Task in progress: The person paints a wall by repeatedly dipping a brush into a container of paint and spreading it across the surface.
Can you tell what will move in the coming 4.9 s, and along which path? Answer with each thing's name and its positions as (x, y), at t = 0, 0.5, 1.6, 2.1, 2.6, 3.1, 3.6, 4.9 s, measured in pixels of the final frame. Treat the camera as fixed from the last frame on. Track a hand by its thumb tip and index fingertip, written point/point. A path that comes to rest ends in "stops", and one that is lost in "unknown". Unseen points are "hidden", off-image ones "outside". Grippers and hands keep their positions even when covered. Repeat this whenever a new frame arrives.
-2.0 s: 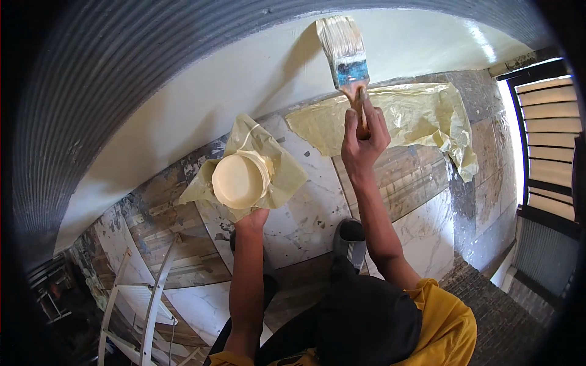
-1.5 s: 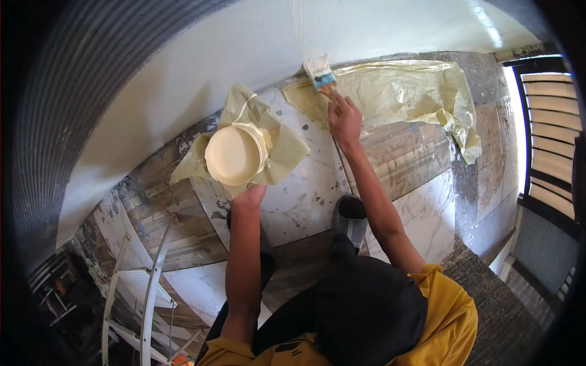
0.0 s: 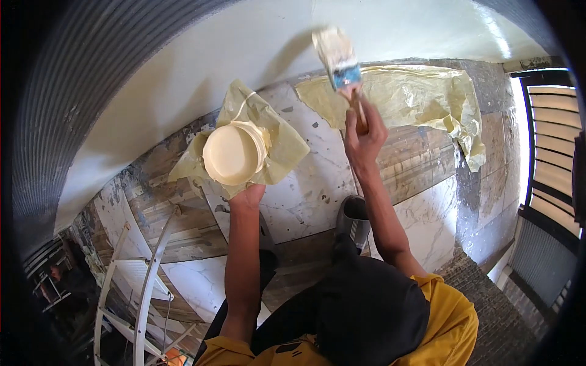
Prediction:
wooden paintbrush with blue band: (346, 78) (326, 94) (342, 85) (346, 95) (357, 82) (323, 81) (329, 94) (349, 73)
right hand: (354, 110)/(358, 94) (337, 117)/(339, 104) (353, 97)/(346, 94) (361, 114)/(355, 108) (371, 112)/(365, 103) (330, 98)/(335, 86) (341, 118)/(345, 103) (358, 102)/(360, 86)

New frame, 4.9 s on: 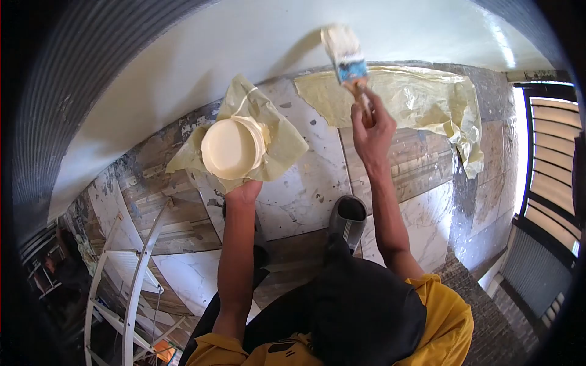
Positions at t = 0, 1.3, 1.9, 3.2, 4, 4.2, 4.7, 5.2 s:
wooden paintbrush with blue band: (352, 72) (323, 77) (346, 62) (330, 41) (307, 69) (311, 93) (318, 92) (342, 43)
paint tub with yellow plastic wrap: (233, 148) hidden (240, 144) (234, 151) (225, 156) (224, 157) (222, 159) (215, 159)
right hand: (359, 103)/(362, 86) (332, 93)/(328, 89) (361, 81)/(353, 77) (336, 82)/(341, 63) (315, 94)/(316, 79) (323, 110)/(323, 100) (334, 107)/(328, 109) (367, 84)/(354, 87)

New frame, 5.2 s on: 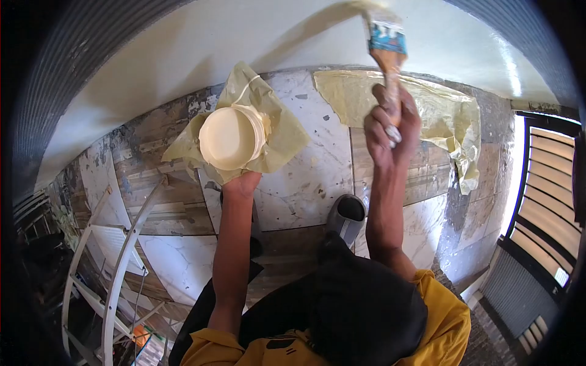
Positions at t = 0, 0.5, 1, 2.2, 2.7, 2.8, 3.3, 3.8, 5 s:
wooden paintbrush with blue band: (388, 46) (335, 57) (391, 125) (331, 150) (353, 141) (354, 143) (352, 56) (322, 66) (347, 70)
paint tub with yellow plastic wrap: (233, 137) (239, 135) (246, 133) (278, 127) (285, 126) (283, 126) (242, 141) (233, 146) hidden
left hand: (204, 150)/(229, 121) (208, 147)/(235, 120) (208, 144)/(234, 115) (236, 129)/(270, 104) (245, 129)/(278, 106) (245, 131)/(277, 107) (212, 152)/(235, 126) (206, 157)/(228, 131) unknown
right hand: (404, 88)/(393, 88) (335, 85)/(341, 74) (401, 155)/(405, 129) (375, 173)/(360, 144) (380, 156)/(355, 147) (380, 157)/(354, 145) (345, 89)/(357, 73) (323, 93)/(328, 80) (347, 109)/(354, 92)

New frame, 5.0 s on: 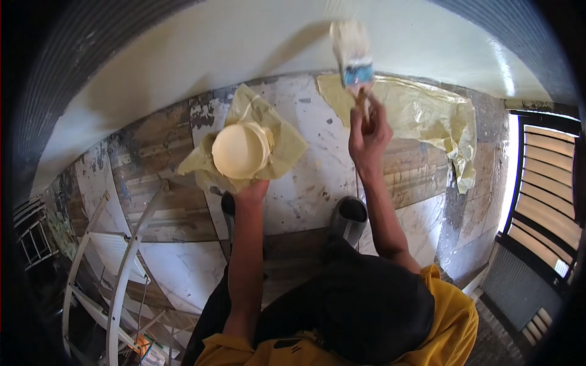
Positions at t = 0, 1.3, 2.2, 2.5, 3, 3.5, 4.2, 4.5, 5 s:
wooden paintbrush with blue band: (357, 74) (365, 69) (367, 62) (329, 57) (342, 61) (323, 96) (356, 62) (405, 65) (345, 84)
right hand: (356, 112)/(363, 95) (390, 109)/(373, 112) (363, 107)/(376, 84) (329, 89)/(335, 76) (338, 101)/(347, 81) (332, 121)/(333, 113) (375, 90)/(371, 94) (403, 108)/(402, 91) (351, 106)/(353, 95)

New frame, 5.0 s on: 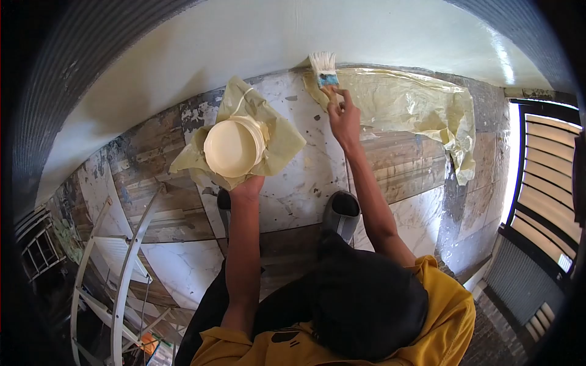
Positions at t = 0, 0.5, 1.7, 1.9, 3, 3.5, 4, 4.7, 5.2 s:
wooden paintbrush with blue band: (327, 80) (342, 86) (346, 54) (360, 80) (312, 96) (316, 38) (308, 52) (316, 79) (298, 72)
paint tub with yellow plastic wrap: hidden hidden (228, 152) (227, 152) (225, 151) hidden hidden (231, 159) (218, 167)
right hand: (335, 102)/(336, 91) (356, 101)/(351, 102) (370, 91)/(364, 94) (380, 119)/(376, 124) (340, 120)/(338, 127) (346, 77)/(331, 71) (308, 92)/(320, 72) (324, 116)/(328, 96) (300, 96)/(304, 84)

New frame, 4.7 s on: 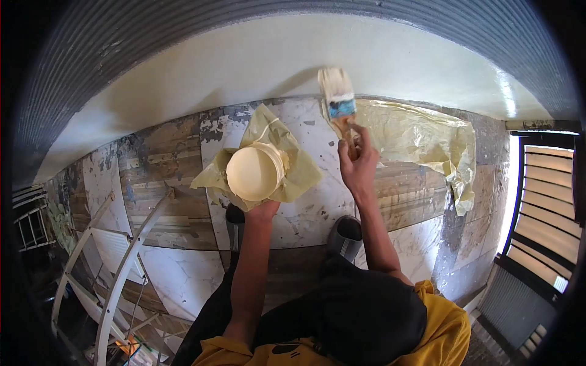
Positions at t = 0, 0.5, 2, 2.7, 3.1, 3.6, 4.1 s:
wooden paintbrush with blue band: (342, 108) (322, 99) (312, 138) (299, 87) (320, 82) (300, 80) (288, 110)
paint tub with yellow plastic wrap: (255, 172) (240, 178) (224, 136) (189, 140) (194, 145) (203, 153) (208, 152)
left hand: (228, 178)/(252, 154) (214, 186)/(237, 162) (201, 147)/(223, 122) (164, 152)/(182, 129) (167, 157)/(185, 132) (178, 165)/(198, 140) (186, 162)/(204, 140)
right hand: (345, 142)/(351, 124) (321, 121)/(325, 111) (327, 161)/(323, 154) (312, 102)/(305, 103) (341, 126)/(327, 133) (297, 115)/(305, 101) (294, 127)/(299, 118)

